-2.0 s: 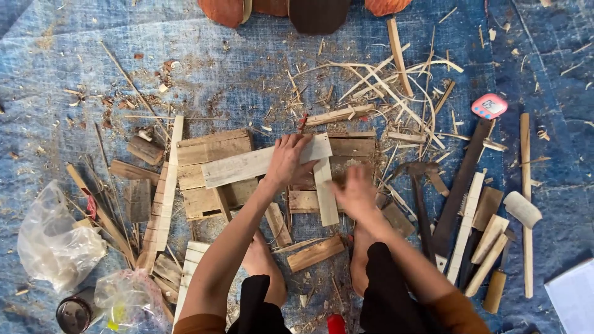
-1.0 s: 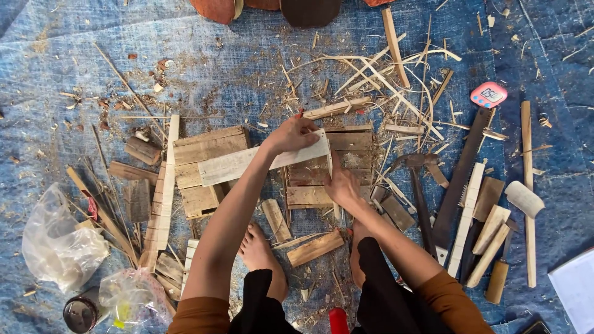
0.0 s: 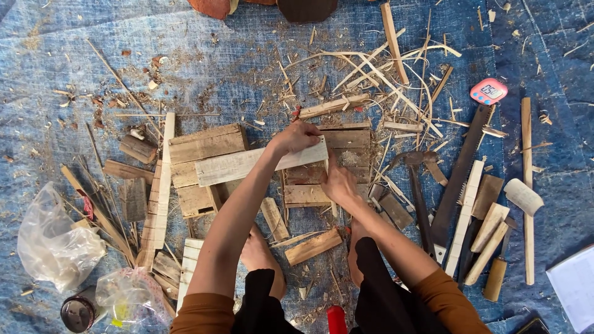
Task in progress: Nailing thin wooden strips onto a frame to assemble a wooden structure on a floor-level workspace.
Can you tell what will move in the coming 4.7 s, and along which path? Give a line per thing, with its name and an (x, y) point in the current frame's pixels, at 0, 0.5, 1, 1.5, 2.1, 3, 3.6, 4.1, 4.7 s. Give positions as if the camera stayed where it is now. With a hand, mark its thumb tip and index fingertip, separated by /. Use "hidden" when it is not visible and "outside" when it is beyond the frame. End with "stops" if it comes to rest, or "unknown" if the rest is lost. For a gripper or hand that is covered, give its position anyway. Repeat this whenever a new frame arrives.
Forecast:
left hand: (318, 141)/(320, 135) (315, 127)/(315, 122) (317, 140)/(317, 135) stops

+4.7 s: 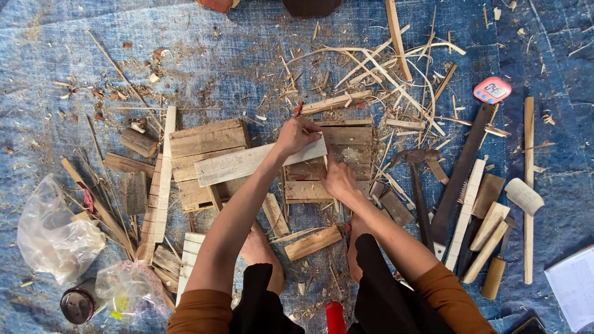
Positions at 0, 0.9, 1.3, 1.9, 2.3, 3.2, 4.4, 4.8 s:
right hand: (321, 170)/(326, 146) (327, 142)/(327, 127) (327, 136)/(326, 133) (328, 141)/(328, 139) (329, 143)/(329, 140) (327, 181)/(331, 175) (323, 177)/(330, 172) (326, 175)/(330, 171)

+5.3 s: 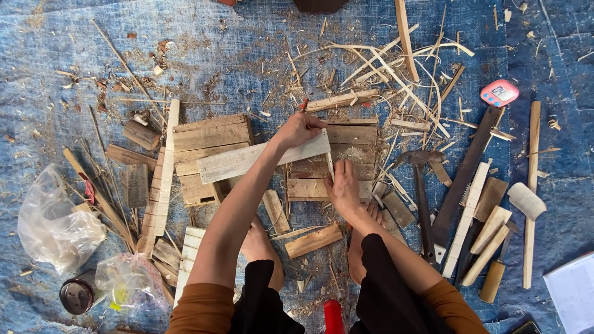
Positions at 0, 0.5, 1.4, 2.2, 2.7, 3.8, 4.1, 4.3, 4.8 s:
right hand: (329, 175)/(334, 171) (328, 176)/(333, 172) (326, 129)/(325, 129) (321, 130)/(324, 128) (324, 131)/(322, 128) stops

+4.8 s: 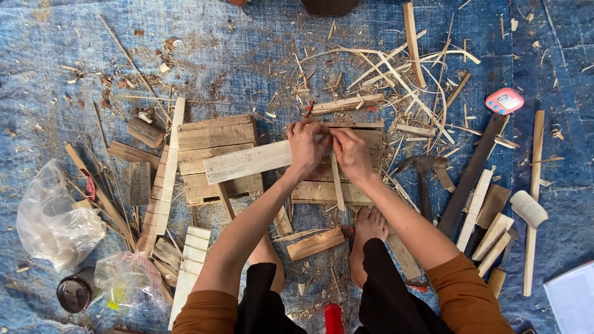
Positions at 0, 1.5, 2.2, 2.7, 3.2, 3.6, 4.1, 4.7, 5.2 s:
dark claw hammer: (424, 197) (436, 194) (358, 172) stops
right hand: (334, 137)/(328, 131) (426, 187)/(434, 182) (346, 155)/(353, 137) (345, 154)/(350, 141) (345, 155)/(350, 141) (342, 157)/(349, 141) (341, 157)/(346, 146) (346, 156)/(349, 145) (345, 157)/(349, 142)

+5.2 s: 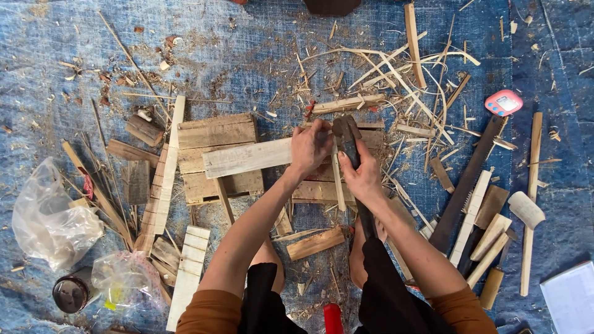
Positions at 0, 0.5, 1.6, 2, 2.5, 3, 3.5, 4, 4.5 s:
dark claw hammer: (357, 168) (356, 167) (357, 173) (361, 174) (360, 174) (356, 178) (358, 177) (364, 180) (358, 173)
right hand: (344, 155)/(348, 141) (341, 154)/(346, 141) (344, 163)/(355, 145) (348, 163)/(354, 148) (348, 164)/(352, 149) (342, 169)/(347, 155) (347, 168)/(352, 154) (353, 169)/(360, 155) (347, 160)/(350, 144)

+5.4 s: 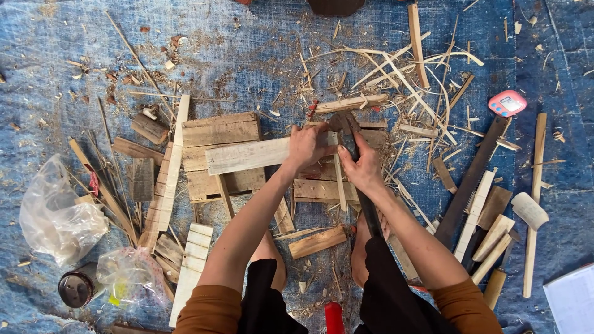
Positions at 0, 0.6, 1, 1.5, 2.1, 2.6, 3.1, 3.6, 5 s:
dark claw hammer: (358, 165) (357, 167) (356, 167) (366, 167) (389, 184) (429, 274) stops
right hand: (342, 147)/(344, 133) (343, 150)/(345, 141) (342, 151)/(345, 139) (351, 152)/(356, 137) (372, 174)/(374, 153) (360, 148)/(361, 132) (336, 135)/(335, 132) stops

